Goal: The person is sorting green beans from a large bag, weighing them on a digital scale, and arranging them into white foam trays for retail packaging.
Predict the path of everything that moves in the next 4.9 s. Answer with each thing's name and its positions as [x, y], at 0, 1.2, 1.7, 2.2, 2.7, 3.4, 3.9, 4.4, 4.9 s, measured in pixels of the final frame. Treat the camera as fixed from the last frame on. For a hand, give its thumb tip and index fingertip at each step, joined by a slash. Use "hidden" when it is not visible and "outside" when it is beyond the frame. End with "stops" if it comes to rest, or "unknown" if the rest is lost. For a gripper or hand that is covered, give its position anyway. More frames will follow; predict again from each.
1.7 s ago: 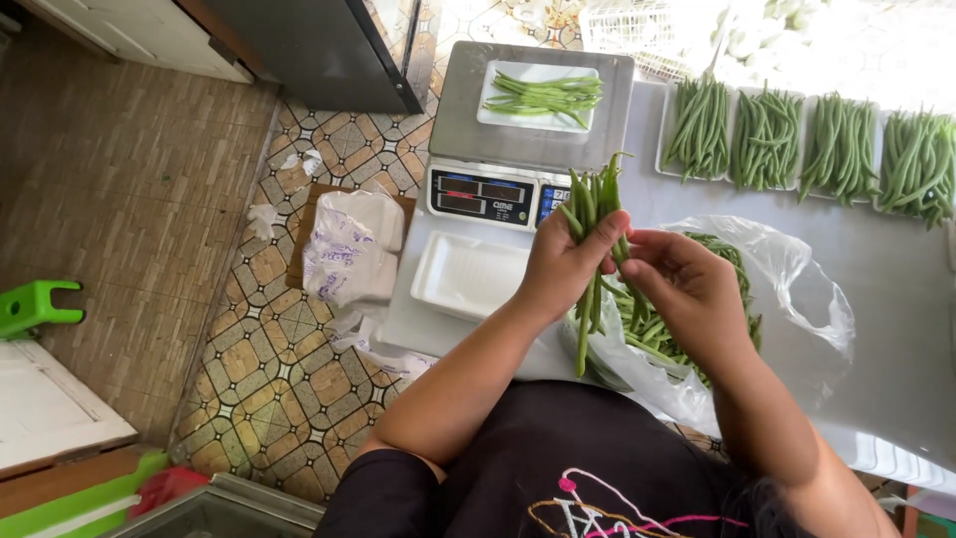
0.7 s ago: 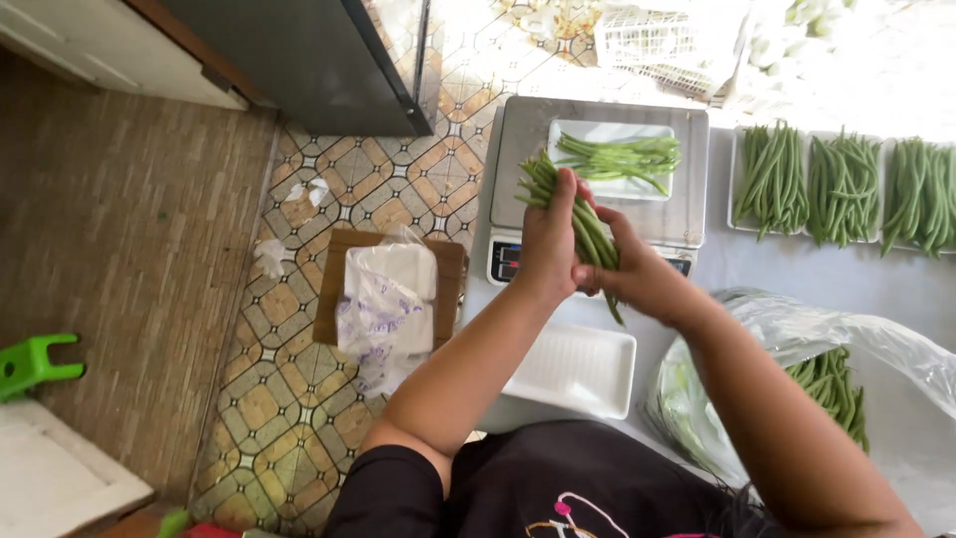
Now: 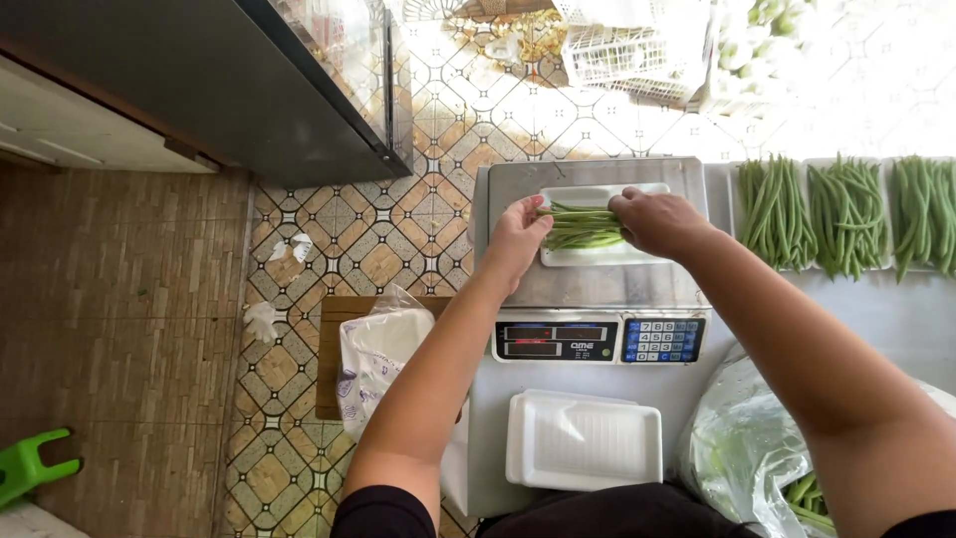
bunch of green beans: [583, 227] [621, 225] [625, 219] [629, 221] [608, 223] stops
clear plastic bag of green beans: [777, 448] [777, 448] [777, 448] [777, 448] [777, 448] [855, 476] [855, 461] [879, 479] [881, 485]
left hand: [551, 218]/[542, 200] [616, 260]/[613, 192] [612, 248]/[617, 186] [627, 264]/[620, 206] [697, 297]/[694, 252] [791, 443]/[836, 443] outside outside [884, 532]/[913, 536]
right hand: [624, 236]/[622, 219] [647, 212]/[654, 176] [650, 252]/[656, 245] [688, 221]/[684, 201] outside outside [859, 430]/[875, 438] [869, 452]/[893, 448] [882, 471]/[886, 452]

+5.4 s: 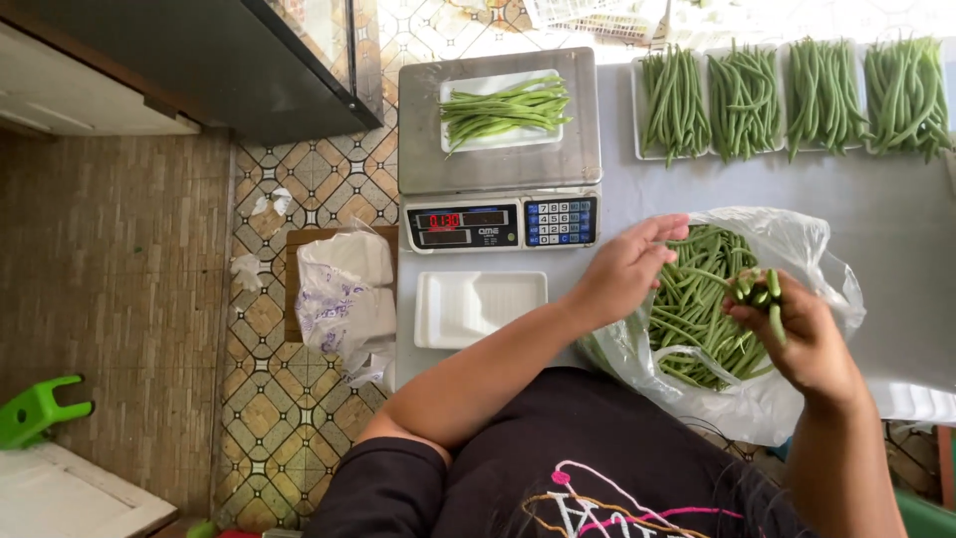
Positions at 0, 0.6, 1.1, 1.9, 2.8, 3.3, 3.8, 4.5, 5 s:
bunch of green beans: [757, 293] [718, 263] [723, 260] [818, 311] [818, 331] [804, 324] [759, 276] [831, 254] [939, 291]
a few green beans: hidden hidden [683, 235] [477, 82] [497, 99] hidden hidden hidden hidden
left hand: [668, 253]/[688, 222] [692, 244]/[688, 237] [685, 227]/[686, 220] [449, 80]/[460, 92] [480, 83]/[463, 95] [480, 76]/[432, 77] [740, 230]/[749, 219] [740, 250]/[762, 241] [703, 377]/[703, 383]
right hand: [739, 310]/[731, 301] [704, 280]/[694, 258] [713, 256]/[701, 242] [818, 304]/[815, 280] [809, 330]/[810, 304] [797, 323]/[798, 294] [755, 272]/[735, 246] [843, 234]/[840, 207] outside

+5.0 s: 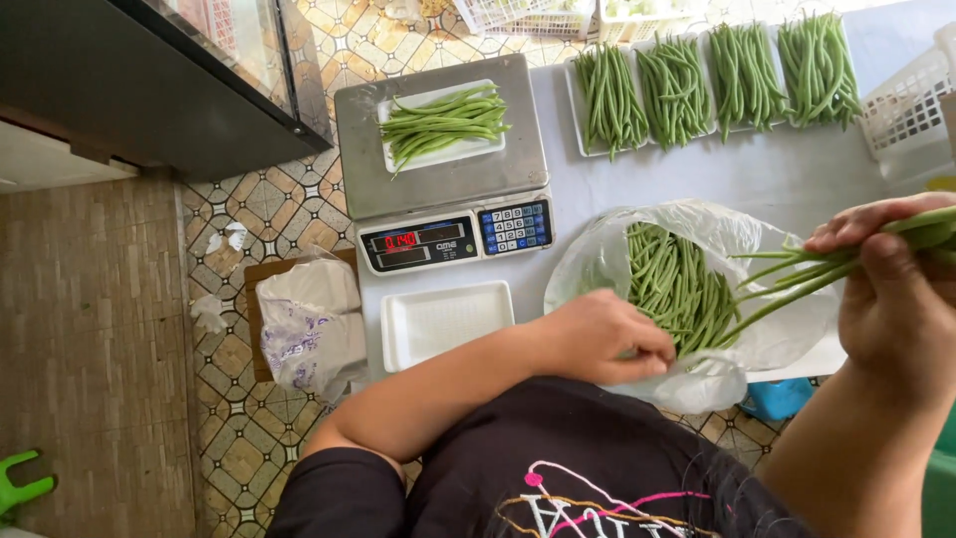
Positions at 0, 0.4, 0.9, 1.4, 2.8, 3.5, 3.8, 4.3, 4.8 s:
bunch of green beans: [859, 254] [794, 267] [734, 236] [635, 234] [591, 261] [584, 258] [565, 256] [568, 249] [573, 254]
left hand: [661, 364]/[663, 369] [644, 394]/[643, 382] [696, 329]/[690, 232] [589, 197]/[610, 205] [598, 246]/[624, 219] [593, 247]/[617, 213] [574, 239]/[599, 236] [578, 260]/[596, 242] [598, 256]/[606, 255]
right hand: [877, 230]/[882, 222] [768, 277]/[774, 256] [782, 211]/[796, 200] [721, 240]/[696, 218] [617, 256]/[613, 246] [598, 252]/[620, 233] [587, 255]/[593, 236] [548, 279]/[542, 264] [576, 204]/[574, 217]

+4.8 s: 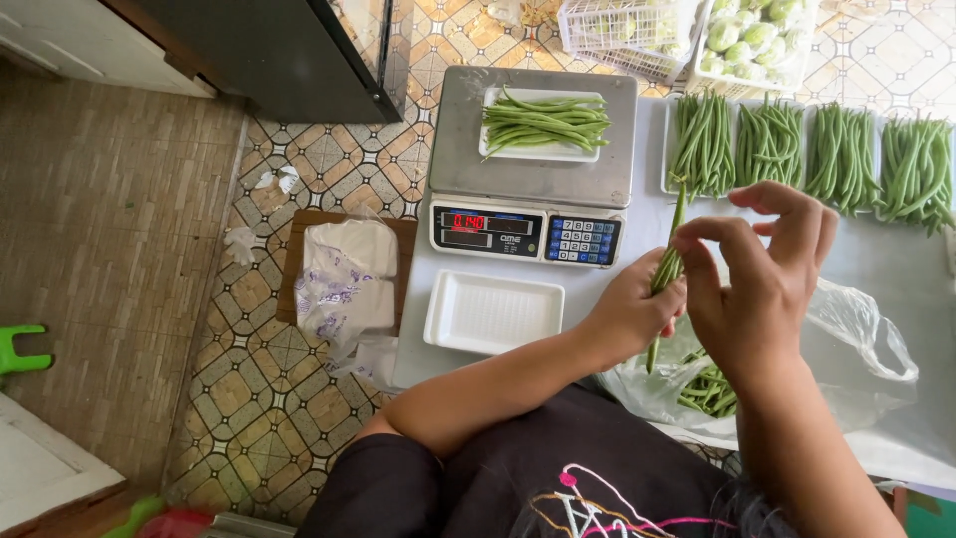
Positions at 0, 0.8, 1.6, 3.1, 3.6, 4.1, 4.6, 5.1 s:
bunch of green beans: [666, 272] [665, 285] [659, 279] [586, 194] [498, 171] [499, 190] [545, 126] [548, 126]
left hand: [685, 281]/[690, 283] [693, 295]/[719, 299] [689, 282]/[693, 293] [612, 210]/[625, 196] [510, 186]/[540, 172] [512, 197]/[522, 180] [480, 149]/[480, 131] [544, 148]/[547, 86]
right hand: [692, 224]/[689, 235] [709, 219]/[708, 191] [708, 219]/[711, 176] [598, 257]/[567, 212] [534, 219]/[538, 199] [527, 224]/[516, 183] [564, 128]/[577, 115] [552, 133]/[560, 109]

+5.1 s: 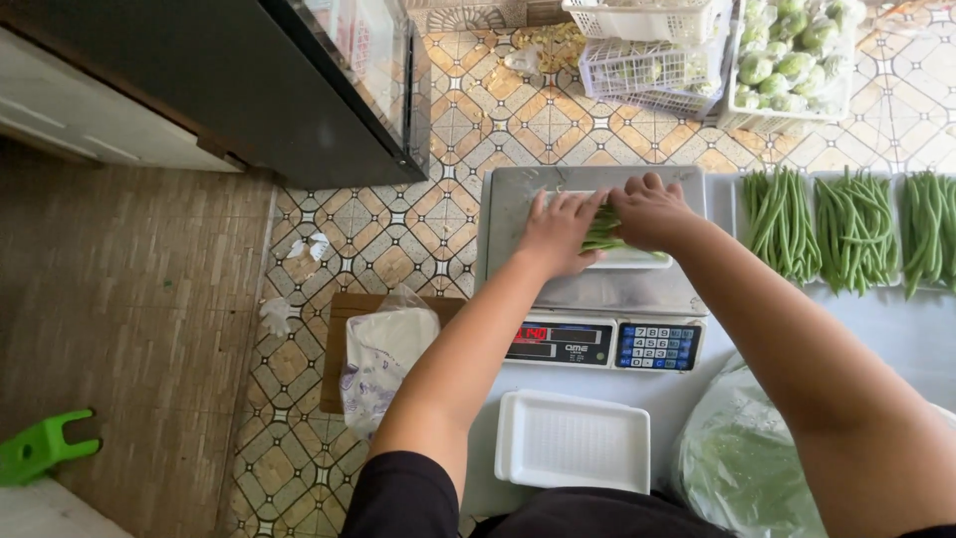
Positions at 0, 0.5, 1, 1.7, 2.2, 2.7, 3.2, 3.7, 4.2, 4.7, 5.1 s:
small bunch of green beans: hidden hidden hidden hidden hidden hidden hidden [815, 453] [881, 511] outside outside
clear plastic bag of green beans: [754, 456] [754, 456] [754, 456] [754, 456] [754, 456] [850, 472] [909, 527] [900, 523] [897, 527] outside outside
left hand: [603, 255]/[601, 191] [604, 242]/[593, 200] [595, 255]/[597, 197] [407, 426]/[395, 407] outside outside/[836, 471] outside/[864, 520] outside outside outside outside
right hand: [608, 233]/[613, 205] [621, 276]/[605, 188] [641, 267]/[639, 252] outside/[889, 533] outside [860, 450]/[846, 434] [822, 445]/[808, 415] [833, 482]/[812, 447] outside/[908, 488] outside outside

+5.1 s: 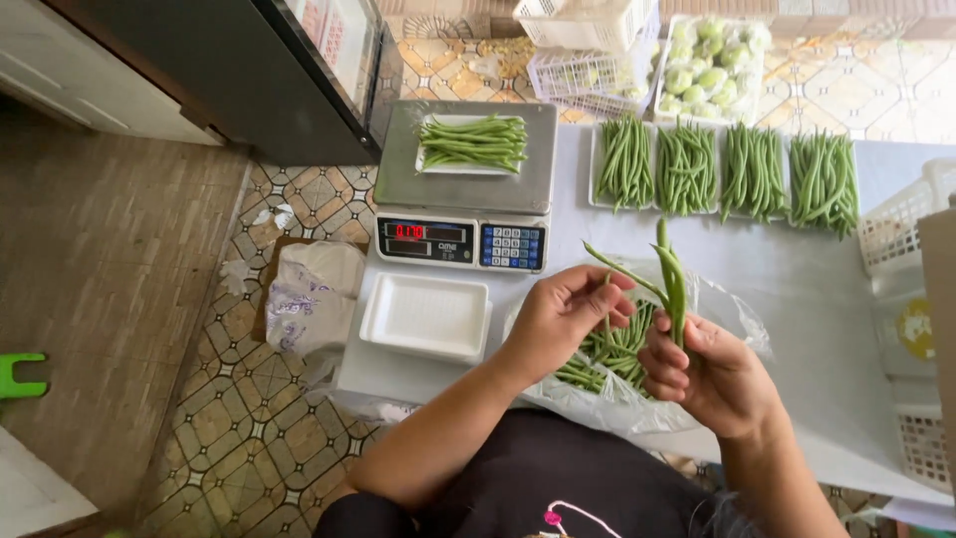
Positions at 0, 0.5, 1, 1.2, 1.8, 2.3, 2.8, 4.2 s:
small bunch of green beans: [671, 288] [676, 274] [672, 291] [700, 283] [702, 332] [747, 325] [765, 271] [690, 277]
a few green beans: hidden hidden hidden [648, 294] [575, 264] [595, 297] [627, 273] [604, 263]
left hand: [620, 288]/[631, 282] [663, 294]/[670, 277] [664, 304]/[666, 287] [662, 300]/[671, 295] [578, 260]/[597, 252] [614, 294]/[626, 291] [624, 283]/[647, 274] [609, 276]/[631, 273]
right hand: [687, 326]/[662, 324] [672, 318]/[654, 316] [663, 323]/[681, 268] [685, 313]/[659, 290] [689, 357]/[675, 373] [747, 351]/[745, 380] [749, 293]/[738, 311] [698, 269]/[688, 264]

